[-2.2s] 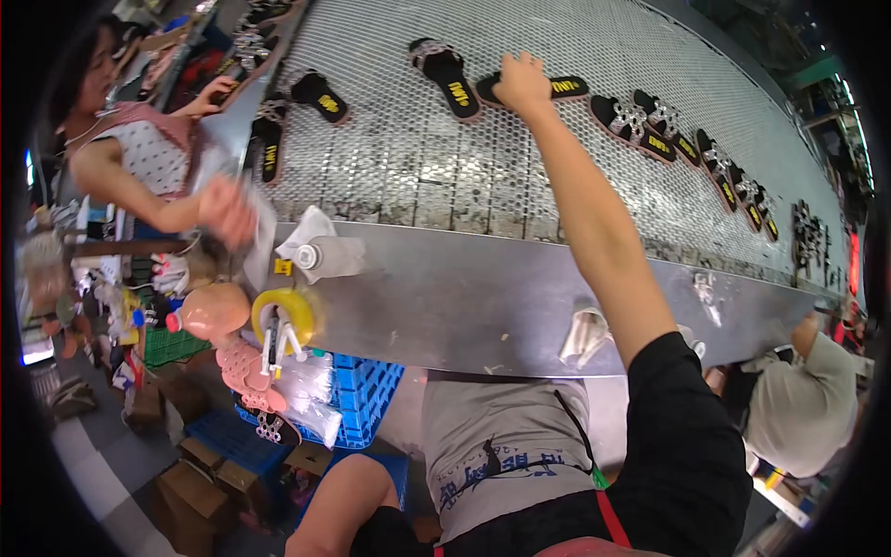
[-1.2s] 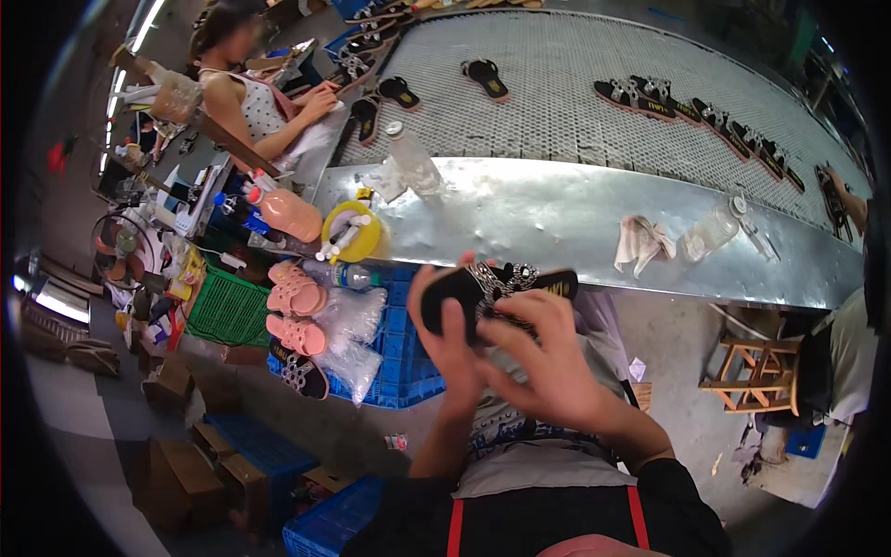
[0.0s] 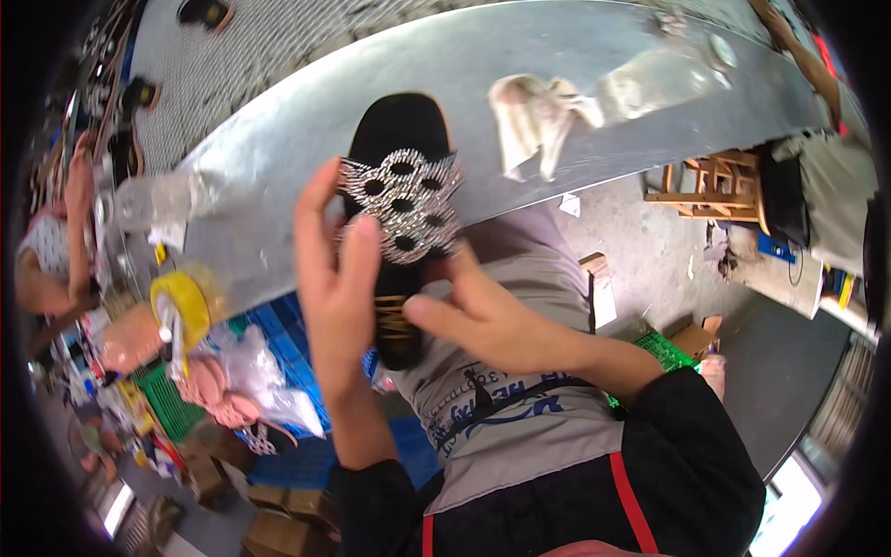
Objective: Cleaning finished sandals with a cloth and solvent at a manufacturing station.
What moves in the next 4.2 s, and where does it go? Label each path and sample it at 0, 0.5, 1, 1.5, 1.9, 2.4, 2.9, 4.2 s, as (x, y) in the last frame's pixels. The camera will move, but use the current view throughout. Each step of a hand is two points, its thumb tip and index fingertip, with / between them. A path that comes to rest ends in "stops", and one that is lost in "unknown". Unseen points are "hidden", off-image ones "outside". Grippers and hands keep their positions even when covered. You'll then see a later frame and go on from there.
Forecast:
black rhinestone sandal: (398, 223) (344, 183) (382, 158) stops
white cleaning cloth: (536, 123) (514, 136) (475, 300) (457, 377) (525, 234) (756, 237) (634, 275) (628, 264)
clear plastic solvent bottle: (660, 81) (660, 81) (660, 81) (660, 81) (660, 81) (671, 60) (597, 293) (687, 114)
left hand: (358, 215)/(343, 160) (465, 138)/(459, 93) (486, 341)/(452, 276) (405, 362)/(405, 352) (511, 281)/(517, 267) (692, 112)/(662, 28) (624, 314)/(615, 262) (651, 140)/(626, 25)
right hand: (425, 305)/(426, 255) (543, 101)/(548, 94) (515, 277)/(525, 247) (490, 410)/(449, 367) (545, 230)/(528, 184) (764, 230)/(755, 219) (646, 256)/(632, 239) (635, 251)/(626, 240)

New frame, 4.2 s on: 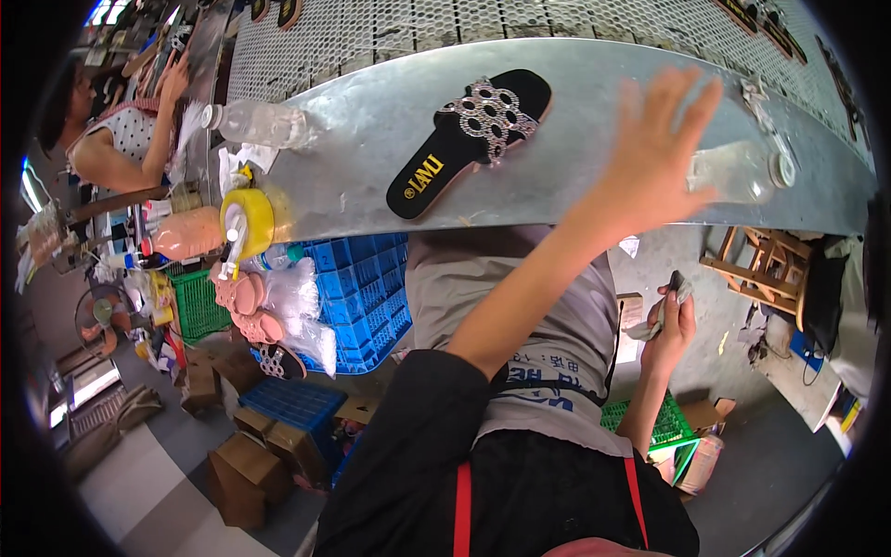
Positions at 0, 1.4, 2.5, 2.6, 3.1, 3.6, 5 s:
black rhinestone sandal: (469, 141) (483, 156) (483, 159) (484, 157) (497, 159) (504, 160) (491, 156)
white cleaning cloth: (663, 306) (567, 183) (562, 139) (578, 165) (601, 194) (616, 209) (595, 206)
left hand: (704, 190)/(699, 83) (536, 192)/(536, 140) (548, 190)/(552, 135) (547, 192)/(550, 136) (543, 183)/(540, 126) (539, 199)/(537, 144) (550, 182)/(542, 106)
right hand: (672, 295)/(667, 283) (562, 214)/(565, 182) (572, 201)/(570, 166) (577, 211)/(576, 180) (601, 229)/(600, 192) (608, 220)/(609, 194) (596, 231)/(592, 196)

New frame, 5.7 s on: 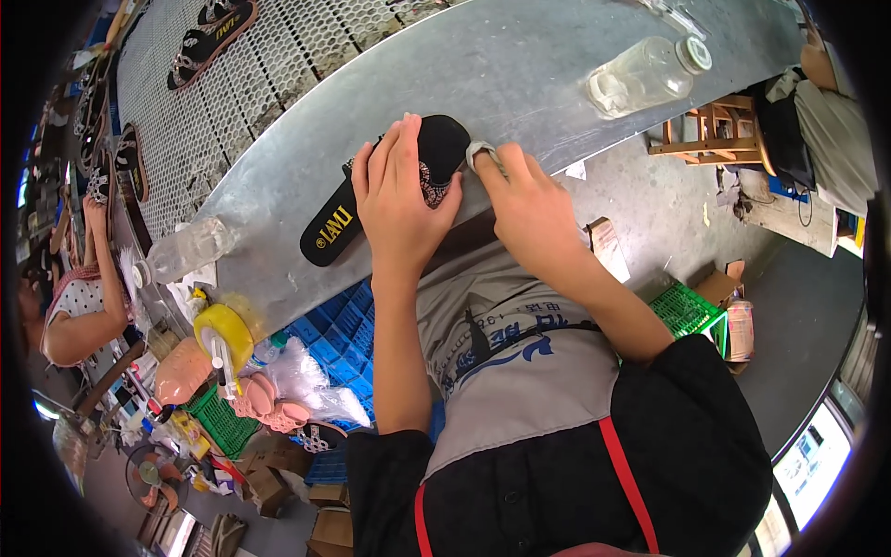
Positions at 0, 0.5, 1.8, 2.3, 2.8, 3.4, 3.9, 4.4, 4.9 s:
white cleaning cloth: (479, 153) (475, 155) (456, 131) (465, 173) (482, 297) (531, 260) (510, 256) (495, 270) (619, 295)
left hand: (450, 174)/(418, 117) (452, 177)/(424, 118) (444, 175)/(418, 119) (441, 176)/(412, 120) (479, 307)/(479, 291) (520, 269)/(518, 267) (437, 236)/(438, 234) (468, 244)/(476, 229) (594, 224)/(595, 222)
right hand: (502, 192)/(485, 157) (490, 191)/(476, 155) (470, 178)/(470, 150) (496, 212)/(482, 179) (509, 312)/(496, 295) (545, 251)/(531, 241) (544, 199)/(512, 195) (513, 288)/(501, 288) (645, 306)/(638, 292)

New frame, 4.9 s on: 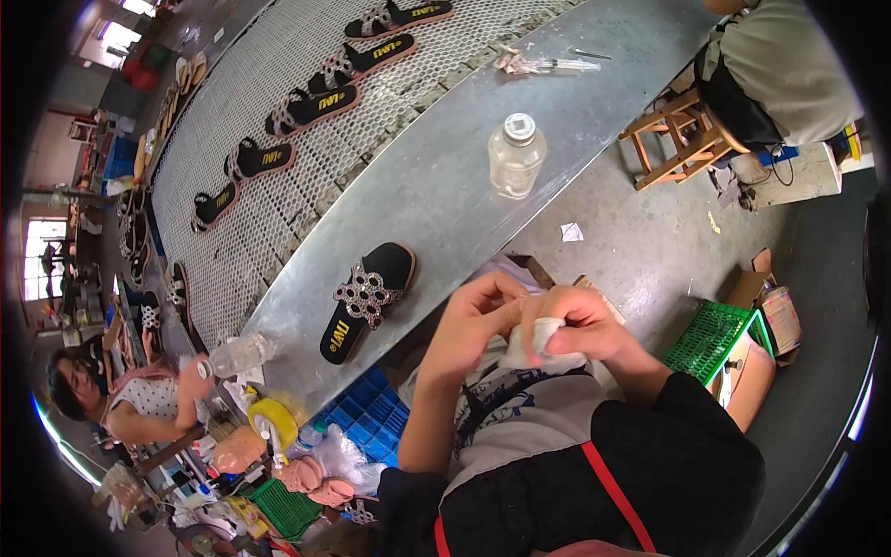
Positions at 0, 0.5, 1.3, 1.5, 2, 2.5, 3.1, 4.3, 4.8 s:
black rhinestone sandal: (368, 299) (368, 299) (368, 299) (368, 299) (368, 299) (368, 299) (374, 317) stops
white cleaning cloth: (540, 344) (598, 220) (581, 275) (584, 260) (629, 203) (563, 278) (443, 275) (445, 298) (457, 295)
clear plastic solvent bottle: (517, 156) (531, 187) (549, 306) (554, 289) (555, 202) (452, 217) stops
left hand: (515, 293)/(519, 290) (556, 220)/(522, 171) (566, 311)/(550, 293) (569, 284)/(566, 280) (584, 226)/(544, 170) (515, 225)/(473, 184) (424, 295)/(390, 269) stops
right hand: (550, 348)/(542, 338) (594, 210)/(578, 202) (577, 260)/(562, 263) (580, 246)/(564, 247) (644, 182)/(636, 171) (559, 261)/(549, 253) (470, 295)/(439, 276) (477, 308)/(444, 292) (485, 302)/(451, 289)

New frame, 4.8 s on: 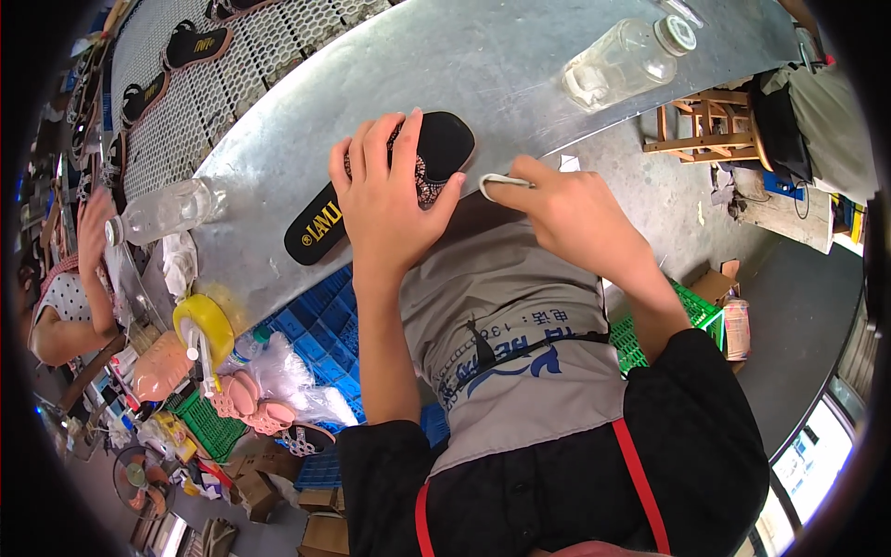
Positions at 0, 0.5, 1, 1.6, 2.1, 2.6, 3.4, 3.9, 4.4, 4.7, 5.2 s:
black rhinestone sandal: (380, 185) (380, 187) (381, 184) (377, 187) (377, 184) (374, 183) (374, 187) (369, 187) (365, 190) (359, 192) (355, 188)
white cleaning cloth: (498, 184) (490, 136) (464, 106) (474, 122) (509, 113) (463, 110) (488, 144) (450, 116) (465, 143) (438, 138) (428, 119)
left hand: (453, 179)/(420, 117) (451, 179)/(424, 120) (452, 176)/(424, 116) (457, 174)/(405, 98) (453, 170)/(408, 103) (452, 169)/(414, 106) (453, 171)/(413, 110) (452, 172)/(414, 110) (442, 172)/(403, 116) (435, 175)/(391, 118) (433, 173)/(389, 117)
right hand: (532, 203)/(495, 174) (521, 170)/(481, 135) (503, 147)/(462, 113) (503, 143)/(464, 123) (531, 146)/(494, 115) (498, 151)/(466, 114) (500, 172)/(475, 132) (487, 167)/(458, 126) (493, 176)/(463, 139) (463, 170)/(434, 130) (463, 161)/(434, 122)

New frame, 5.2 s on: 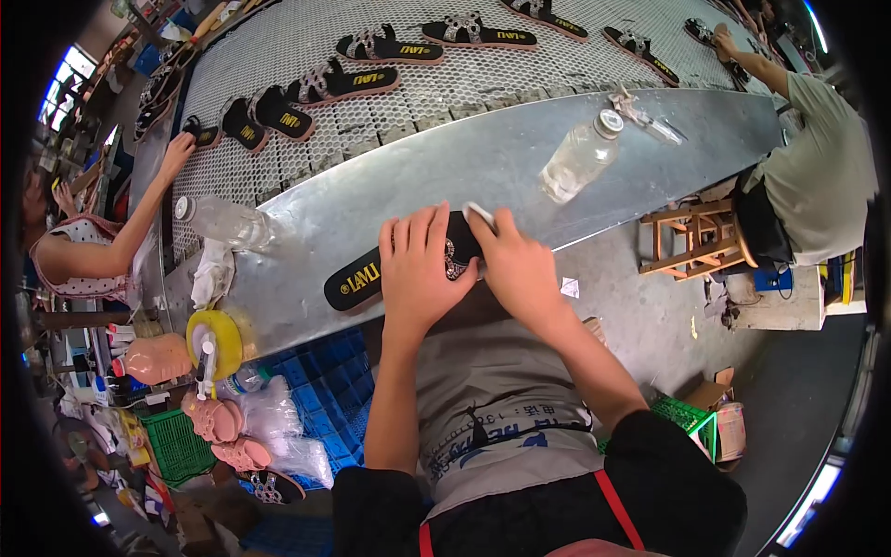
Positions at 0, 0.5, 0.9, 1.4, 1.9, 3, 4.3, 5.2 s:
black rhinestone sandal: (405, 259) (402, 262) (407, 220) (424, 204) (424, 204) (424, 204) (464, 178) outside
white cleaning cloth: (477, 214) (494, 245) (529, 248) (517, 244) (505, 176) (556, 186) stops
black rhinestone sandal: (244, 125) (244, 125) (244, 125) (236, 129) (236, 125) (326, 243) (360, 242) (360, 235)
black rhinestone sandal: (345, 84) (345, 84) (345, 84) (345, 84) (345, 84) (365, 156) (426, 229) (438, 232)
left hand: (470, 262)/(447, 207) (469, 261)/(446, 207) (462, 259)/(464, 193) (263, 147)/(241, 136) (262, 135)/(247, 131) (380, 309)/(347, 284) (451, 297)/(421, 261) (488, 323)/(465, 283)
right hand: (495, 256)/(479, 220) (519, 275)/(491, 244) (540, 268)/(518, 244) (523, 241)/(504, 225) (518, 220)/(510, 182) (389, 209)/(384, 164) (485, 236)/(490, 177) (379, 4)/outside

